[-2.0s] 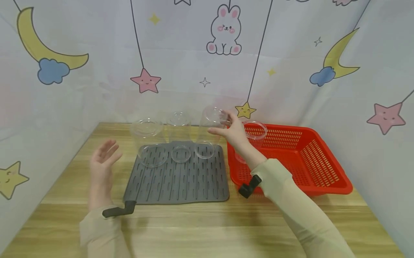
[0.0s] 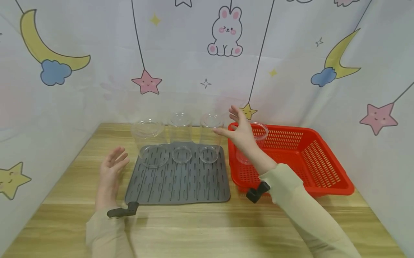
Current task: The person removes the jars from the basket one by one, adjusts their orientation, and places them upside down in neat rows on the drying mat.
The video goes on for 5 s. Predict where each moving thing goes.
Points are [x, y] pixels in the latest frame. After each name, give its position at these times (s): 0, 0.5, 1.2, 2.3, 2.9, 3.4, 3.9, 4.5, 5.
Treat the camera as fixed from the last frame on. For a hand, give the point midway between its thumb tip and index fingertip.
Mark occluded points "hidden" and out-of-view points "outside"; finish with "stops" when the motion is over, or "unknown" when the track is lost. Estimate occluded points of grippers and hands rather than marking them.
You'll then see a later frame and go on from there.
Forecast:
wide clear plastic jar: [251, 143] [251, 143] [251, 143] [249, 142] [253, 138] [261, 127] [253, 114] [232, 133] [225, 144]
left hand: [124, 152] [126, 151] [128, 151] [127, 151] [124, 151] [108, 137] [122, 124] [173, 131] [190, 138]
right hand: [220, 117] [248, 116] [260, 130] [248, 136] [250, 131] [259, 119] [249, 115] [222, 133] [209, 142]

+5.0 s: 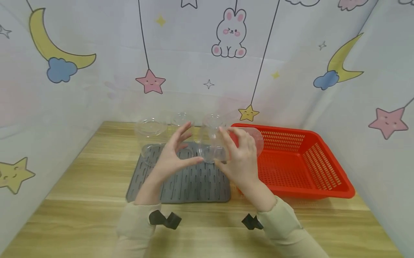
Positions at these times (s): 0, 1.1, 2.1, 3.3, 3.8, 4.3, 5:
wide clear plastic jar: [229, 145] [222, 148] [213, 142] [206, 145] [190, 152] [169, 161] [157, 168]
left hand: [194, 139] [198, 146] [188, 142] [178, 143] [142, 136] [123, 143] [128, 150]
right hand: [213, 143] [207, 155] [238, 135] [223, 136] [199, 146] [172, 154] [157, 160]

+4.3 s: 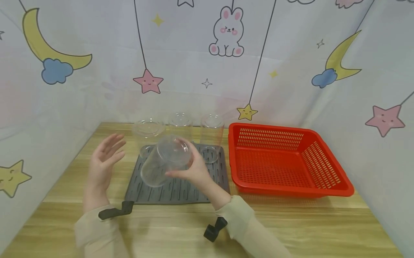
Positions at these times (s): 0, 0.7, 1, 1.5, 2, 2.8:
wide clear plastic jar: [166, 161] [154, 168] [150, 169] [147, 170] [145, 171] [143, 171]
left hand: [120, 143] [126, 149] [127, 150] stops
right hand: [169, 153] [155, 159] [151, 160] [145, 161] [142, 161] [158, 162]

